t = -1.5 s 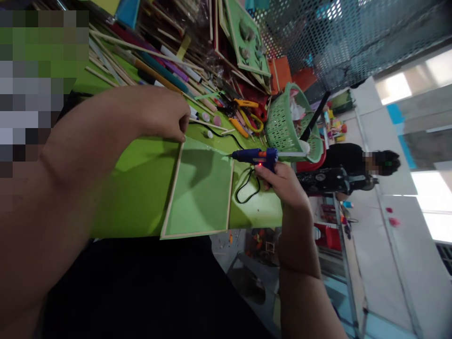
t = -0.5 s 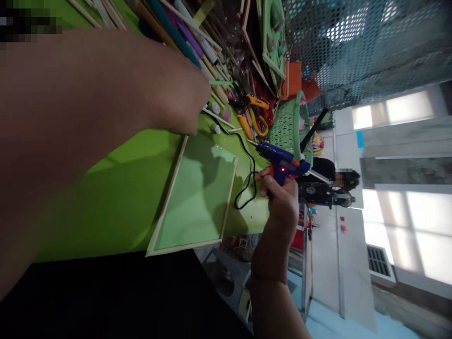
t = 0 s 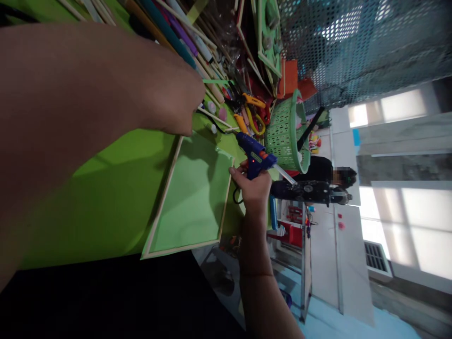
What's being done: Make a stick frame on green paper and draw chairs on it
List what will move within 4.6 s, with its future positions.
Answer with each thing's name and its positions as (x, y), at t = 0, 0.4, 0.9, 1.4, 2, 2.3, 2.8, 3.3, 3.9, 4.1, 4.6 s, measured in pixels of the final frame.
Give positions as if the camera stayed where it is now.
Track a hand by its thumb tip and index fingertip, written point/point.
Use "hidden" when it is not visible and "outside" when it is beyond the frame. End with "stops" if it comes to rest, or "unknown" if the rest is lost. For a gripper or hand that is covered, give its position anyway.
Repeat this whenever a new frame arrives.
blue hot glue gun: (255, 154) (256, 156) (263, 173) (261, 172) (259, 172) (255, 170) (261, 171) (281, 191) (267, 193) (268, 195) (269, 196)
green paper with stick frame: (192, 196) (193, 195) (192, 196) (193, 195) (193, 196) (193, 196) (190, 195) (188, 193) (194, 194) (180, 204) (179, 179)
right hand: (230, 167)/(239, 167) (235, 168)/(241, 169) (259, 180)/(253, 194) (258, 180)/(259, 195) (257, 179)/(256, 192) (253, 178)/(251, 188) (261, 178)/(256, 187) (295, 191)/(274, 192) (279, 203)/(265, 208) (282, 207)/(266, 209) (282, 214)/(267, 213)

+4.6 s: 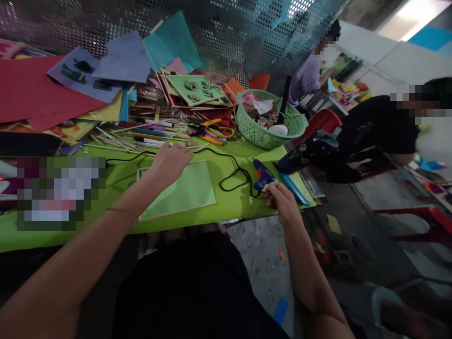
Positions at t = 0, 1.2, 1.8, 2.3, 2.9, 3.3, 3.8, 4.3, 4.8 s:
thin wooden stick: hidden hidden hidden (191, 169) (191, 213) (191, 216) (189, 215) (193, 211) (193, 210)
left hand: (184, 160)/(188, 164) (143, 188)/(157, 178) (152, 171)/(167, 163) (151, 165)/(164, 158) (153, 200)/(163, 192) (156, 203)/(166, 196) (171, 217)/(173, 218) stops
right hand: (269, 183)/(268, 190) (202, 170)/(198, 172) (196, 145)/(192, 148) (208, 171)/(202, 171) (211, 202)/(204, 205) (210, 206)/(203, 208) (208, 204)/(201, 208) (212, 197)/(208, 199) (219, 199)/(211, 200)

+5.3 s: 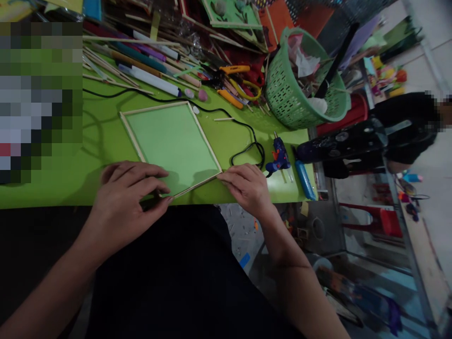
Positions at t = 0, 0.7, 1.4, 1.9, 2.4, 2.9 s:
green paper with stick frame: (172, 146) (172, 145) (173, 152) (174, 151) (177, 152) (179, 152)
thin wooden stick: (196, 186) (194, 187) (191, 190) (191, 192) (187, 192) (197, 189)
left hand: (166, 191)/(165, 195) (167, 190)/(168, 195) (152, 190)/(157, 187) (149, 180)/(159, 173) (137, 150)/(143, 136) (146, 144)/(150, 129)
right hand: (224, 179)/(216, 178) (222, 182)/(210, 178) (218, 192)/(208, 179) (192, 206)/(178, 197) (196, 203)/(183, 192) (209, 196)/(201, 187)

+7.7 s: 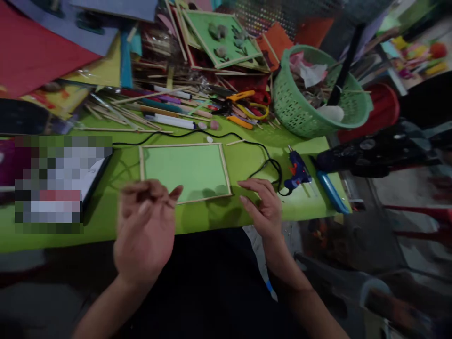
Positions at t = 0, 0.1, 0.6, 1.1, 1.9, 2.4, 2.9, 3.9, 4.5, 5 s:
green paper with stick frame: (186, 172) (186, 172) (186, 172) (186, 172) (183, 174) (197, 181) (197, 181) (200, 182) (201, 181) (202, 173)
thin wooden stick: (192, 200) (192, 200) (192, 200) (192, 200) (189, 202) (201, 209) (201, 207) (203, 208) (202, 207) (204, 198)
right hand: (241, 196)/(238, 185) (241, 197)/(239, 185) (240, 197)/(238, 186) (230, 179)/(224, 163) (227, 177)/(220, 160) (229, 167)/(222, 150) (221, 163)/(217, 149) (243, 130)/(236, 129) (254, 155)/(251, 135) (281, 177)/(286, 166)

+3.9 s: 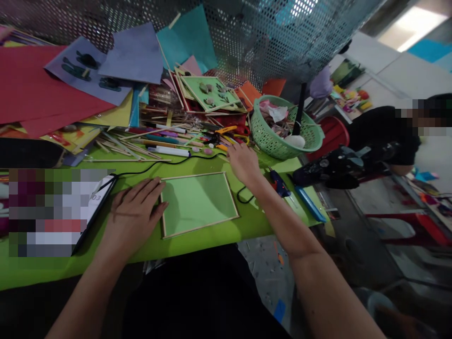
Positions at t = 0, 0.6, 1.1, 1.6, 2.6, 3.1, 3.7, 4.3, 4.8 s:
blue hot glue gun: (278, 185) (278, 185) (276, 183) (263, 162) (267, 162) stops
green paper with stick frame: (198, 202) (198, 202) (197, 194) (196, 195) (216, 193) stops
thin wooden stick: (201, 227) (200, 226) (200, 218) (199, 218) (217, 215) stops
white marker pen: (172, 152) (172, 152) (172, 152) (172, 152) (172, 152) (172, 152) (172, 152) (171, 153) (197, 156)
left hand: (163, 201)/(165, 186) (171, 214)/(172, 187) (175, 204)/(173, 183) (174, 204)/(171, 182) (212, 173)/(214, 167) (213, 176)/(213, 173) (217, 178)/(212, 180) (223, 186)/(216, 188) (200, 155)/(202, 147)
right hand: (231, 156)/(225, 156) (242, 176)/(238, 160) (267, 194)/(270, 184) (263, 173)/(263, 165) unknown

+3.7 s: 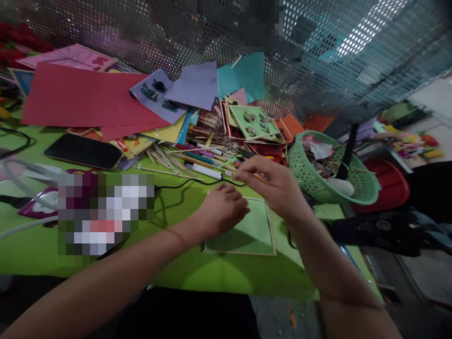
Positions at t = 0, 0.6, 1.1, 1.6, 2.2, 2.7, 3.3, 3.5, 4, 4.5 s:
thin wooden stick: (239, 252) (240, 253) (238, 251) (238, 251) (238, 251) (238, 251) (238, 251) (239, 252) (249, 256) (243, 259)
white marker pen: (207, 171) (205, 170) (232, 181) (273, 198) (287, 203) (290, 202) (304, 233) (287, 240) (308, 241) (259, 226)
black marker cap: hidden hidden hidden hidden hidden hidden (207, 183) (206, 186) (215, 191) (216, 192)
left hand: (249, 209)/(242, 209) (254, 221)/(245, 219) (240, 185)/(242, 177) (247, 202)/(242, 202) (261, 205)/(245, 210) (266, 205)/(250, 211) (214, 187)/(209, 189) (211, 194)/(206, 191) (216, 197)/(213, 196) (219, 199)/(215, 197)
right hand: (238, 177)/(235, 184) (212, 174)/(211, 170) (232, 172)/(232, 172) (269, 196)/(262, 197) (288, 194)/(268, 201) (293, 191)/(273, 204) (283, 235)/(283, 223) (273, 249)/(271, 230) (297, 234)/(289, 226) (246, 223)/(243, 219)

